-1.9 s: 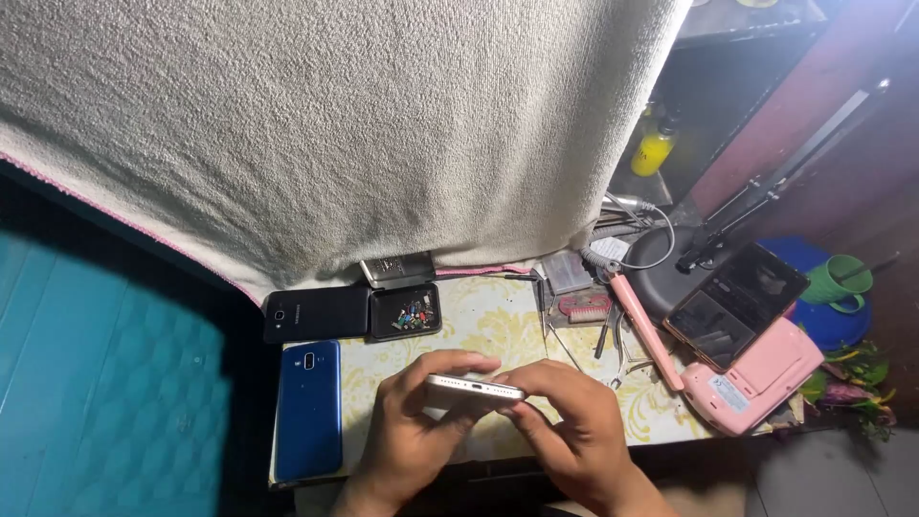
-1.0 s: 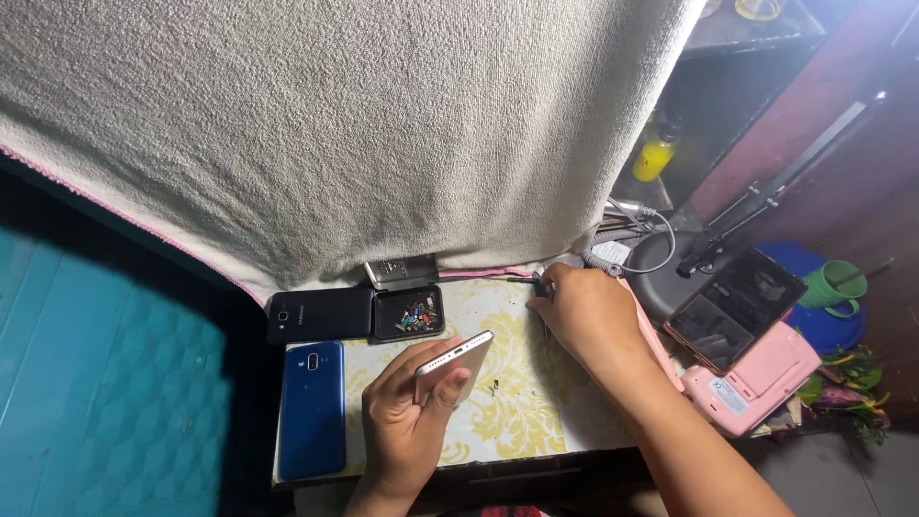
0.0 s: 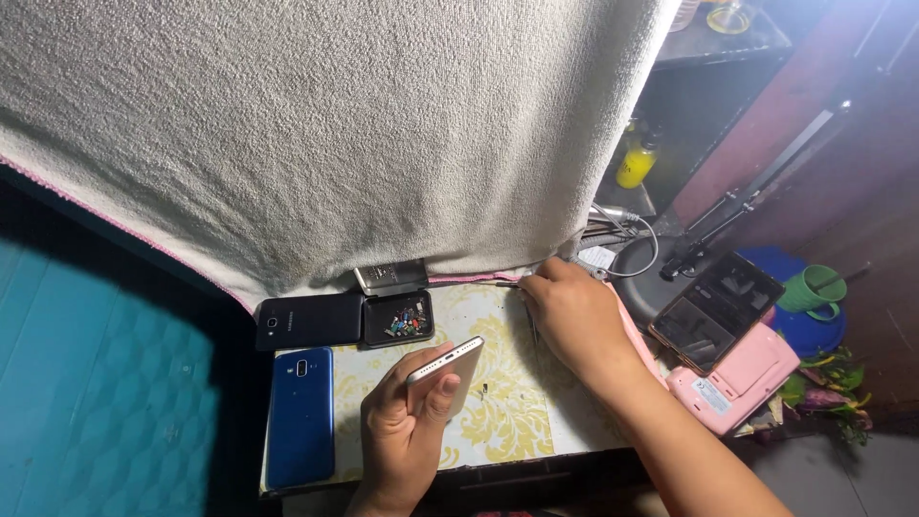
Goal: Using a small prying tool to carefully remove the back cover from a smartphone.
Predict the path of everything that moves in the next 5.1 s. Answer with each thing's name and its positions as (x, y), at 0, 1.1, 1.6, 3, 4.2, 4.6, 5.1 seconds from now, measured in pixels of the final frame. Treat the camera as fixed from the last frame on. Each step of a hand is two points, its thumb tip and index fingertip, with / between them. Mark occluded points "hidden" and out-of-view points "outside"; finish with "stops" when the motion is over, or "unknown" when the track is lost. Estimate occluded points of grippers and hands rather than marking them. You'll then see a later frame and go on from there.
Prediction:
gold smartphone: (445, 373) (495, 354) stops
black precision screwdriver: (503, 284) (560, 306) (534, 317) (514, 302) (507, 297) (510, 302) (515, 296)
left hand: (449, 383)/(446, 354) (500, 364)/(498, 337) stops
right hand: (529, 295)/(534, 295) (588, 309)/(585, 293) (553, 311)/(559, 272) (526, 298)/(523, 265) (519, 301)/(514, 265) (510, 312)/(521, 268) (509, 310)/(521, 270)

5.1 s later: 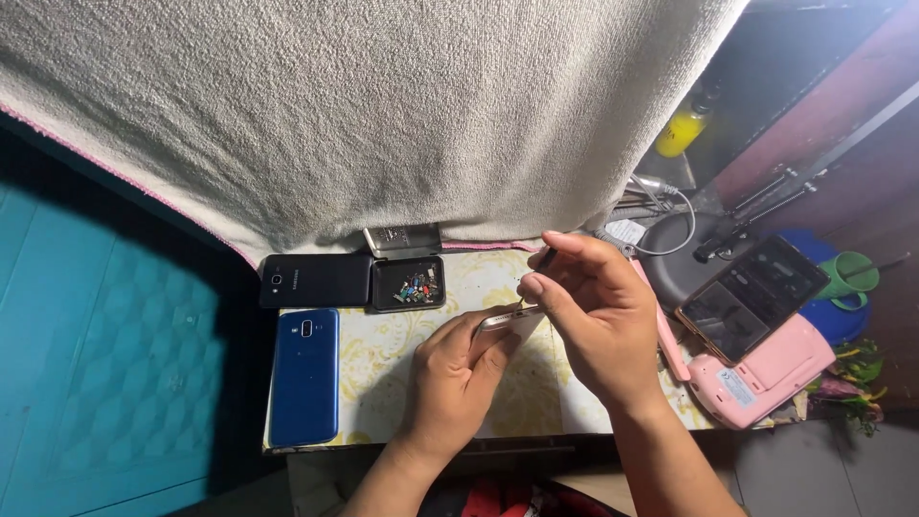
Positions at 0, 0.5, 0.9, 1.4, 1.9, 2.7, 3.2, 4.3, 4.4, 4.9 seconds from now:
gold smartphone: (507, 329) (506, 327) (503, 326) (419, 370) (354, 383) (499, 331) (526, 321) stops
black precision screwdriver: (538, 270) (539, 267) (539, 267) (440, 257) (480, 261) (554, 268) (582, 263) (558, 262) stops
left hand: (514, 337)/(515, 311) (512, 333)/(515, 311) (506, 334)/(509, 310) (415, 366)/(413, 338) (346, 379)/(348, 349) (502, 337)/(503, 307) (529, 328)/(532, 299) stops
right hand: (530, 285)/(547, 241) (532, 284)/(546, 236) (534, 287)/(543, 234) (449, 265)/(432, 241) (364, 270)/(344, 241) (557, 269)/(576, 223) (574, 278)/(594, 227) (554, 265)/(564, 236) (554, 265)/(567, 234) (578, 258)/(564, 224)

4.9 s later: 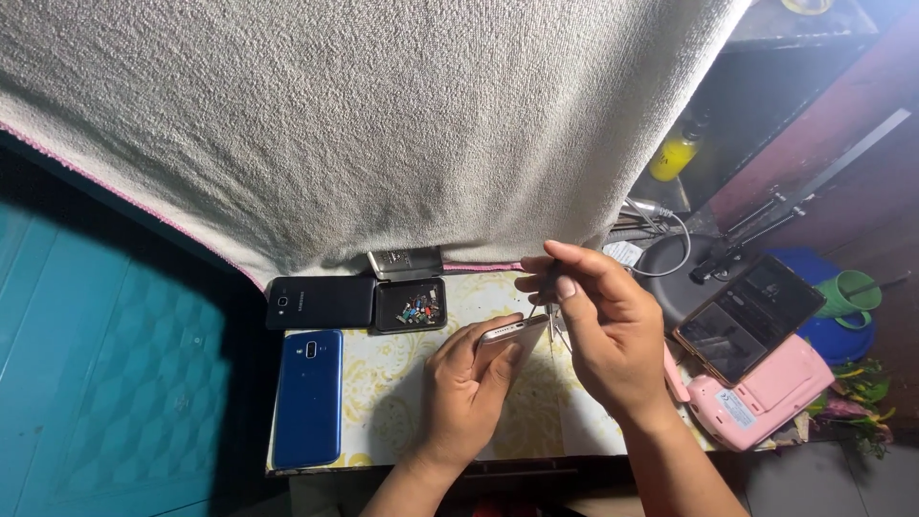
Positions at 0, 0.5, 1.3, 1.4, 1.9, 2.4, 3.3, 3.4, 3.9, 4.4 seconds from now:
gold smartphone: (511, 342) (509, 343) (507, 342) (508, 339) (506, 344) (504, 344) (345, 412) (342, 411) (355, 401) (423, 411)
black precision screwdriver: (546, 284) (547, 288) (544, 287) (546, 283) (540, 287) (538, 282) hidden hidden hidden (498, 325)
left hand: (514, 346)/(517, 319) (510, 350)/(514, 320) (512, 347)/(512, 320) (509, 347)/(507, 319) (509, 348)/(510, 320) (506, 348)/(507, 319) (334, 406)/(340, 378) (333, 405)/(338, 379) (337, 393)/(343, 363) (387, 380)/(389, 334)
right hand: (564, 282)/(550, 250) (541, 291)/(544, 258) (532, 297)/(545, 257) (544, 293)/(548, 248) (539, 295)/(538, 253) (533, 301)/(543, 241) (387, 300)/(364, 277) (382, 298)/(362, 269) (461, 301)/(427, 283) (527, 332)/(517, 307)

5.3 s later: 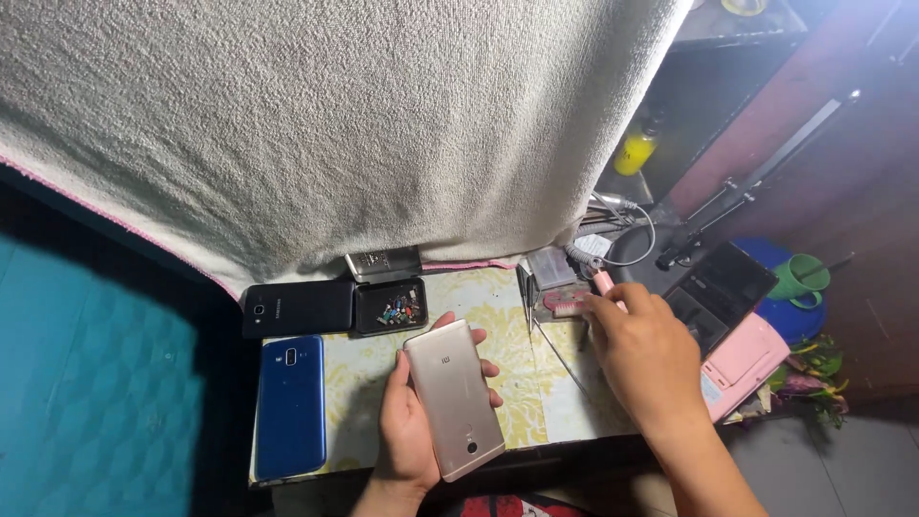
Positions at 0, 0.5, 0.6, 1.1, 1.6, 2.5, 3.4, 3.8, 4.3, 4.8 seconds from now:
gold smartphone: (454, 399) (459, 367) (466, 368) (470, 369) (484, 361) (488, 386) (486, 393) (481, 392) (482, 397) (409, 381)
small pink brush: (569, 303) (537, 319) (519, 322) (498, 330) (480, 348) (491, 346) (506, 342) (519, 338) (498, 346) (571, 304)
left hand: (402, 352)/(454, 314) (477, 376)/(484, 332) (486, 377)/(490, 331) (492, 375)/(494, 332) (494, 368)/(504, 329) (520, 386)/(534, 396) (514, 379)/(541, 385) (507, 383)/(536, 378) (509, 380)/(531, 392) (426, 362)/(452, 336)
right hand: (588, 315)/(593, 304) (539, 354)/(545, 334) (529, 362)/(536, 341) (535, 359)/(517, 343) (518, 386)/(489, 358) (539, 356)/(508, 352) (551, 349)/(523, 346) (555, 349)/(538, 345) (540, 355)/(514, 351) (579, 327)/(585, 315)

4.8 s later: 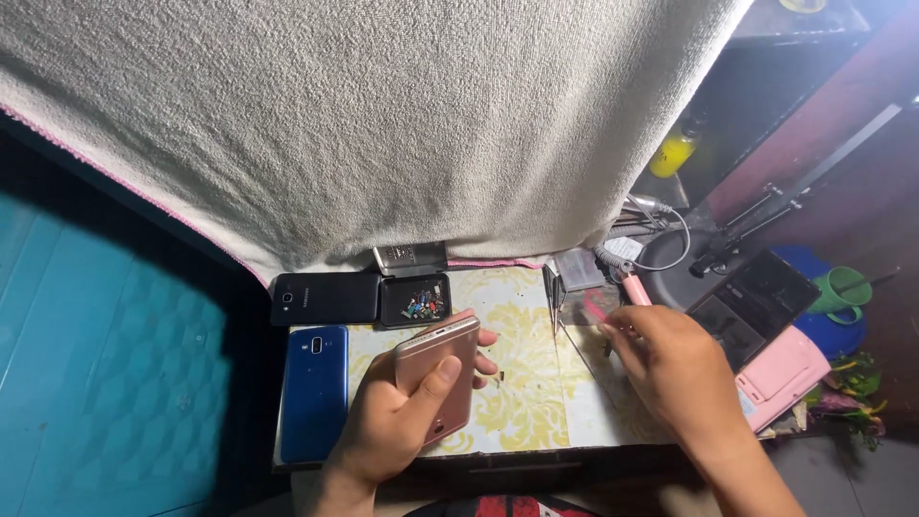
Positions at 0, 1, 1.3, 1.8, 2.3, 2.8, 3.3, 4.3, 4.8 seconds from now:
gold smartphone: (437, 381) (440, 397) (457, 395) (472, 379) (495, 363) (553, 416) (498, 374) stops
thin metal rod: (579, 352) (586, 345) (605, 342) (605, 342) (605, 342) (605, 342) (597, 342) (585, 342) (604, 346)
left hand: (454, 362)/(480, 337) (450, 374)/(472, 328) (458, 365)/(494, 355) (413, 338)/(436, 287) (449, 345)/(457, 300) (523, 448)/(518, 349) (516, 406)/(521, 349) (517, 386)/(495, 320) (498, 366)/(493, 318)
right hand: (608, 334)/(614, 323) (608, 364)/(618, 375) (568, 371)/(571, 377) (534, 418)/(508, 396) (546, 427)/(538, 383) (590, 349)/(602, 378) (598, 328)/(579, 326) (605, 364)/(622, 377) (591, 369)/(593, 327)

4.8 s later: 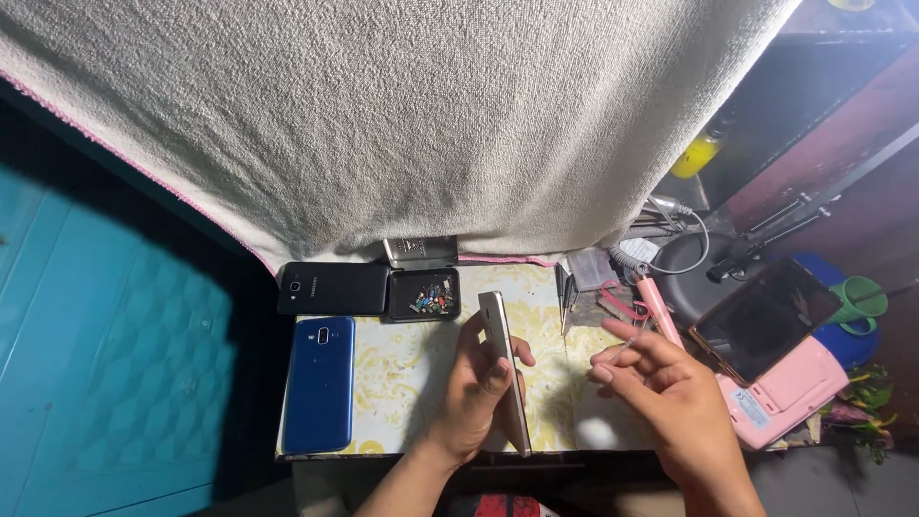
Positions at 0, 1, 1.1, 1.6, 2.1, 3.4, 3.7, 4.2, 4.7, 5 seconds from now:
thin metal rod: (623, 349) (620, 347) (617, 346) (595, 338) stops
short black prying tool: (629, 342) (629, 342) (629, 342) (629, 342) (612, 354) (573, 372) (571, 368) (564, 369) (547, 393) (561, 385)
right hand: (602, 370)/(604, 327) (590, 374)/(633, 311) (586, 365)/(621, 318) (662, 386)/(666, 367) (631, 382)/(620, 346) (560, 377)/(577, 376) (560, 377)/(578, 381) (554, 383)/(581, 386) (538, 400)/(554, 399) (547, 395)/(567, 388)

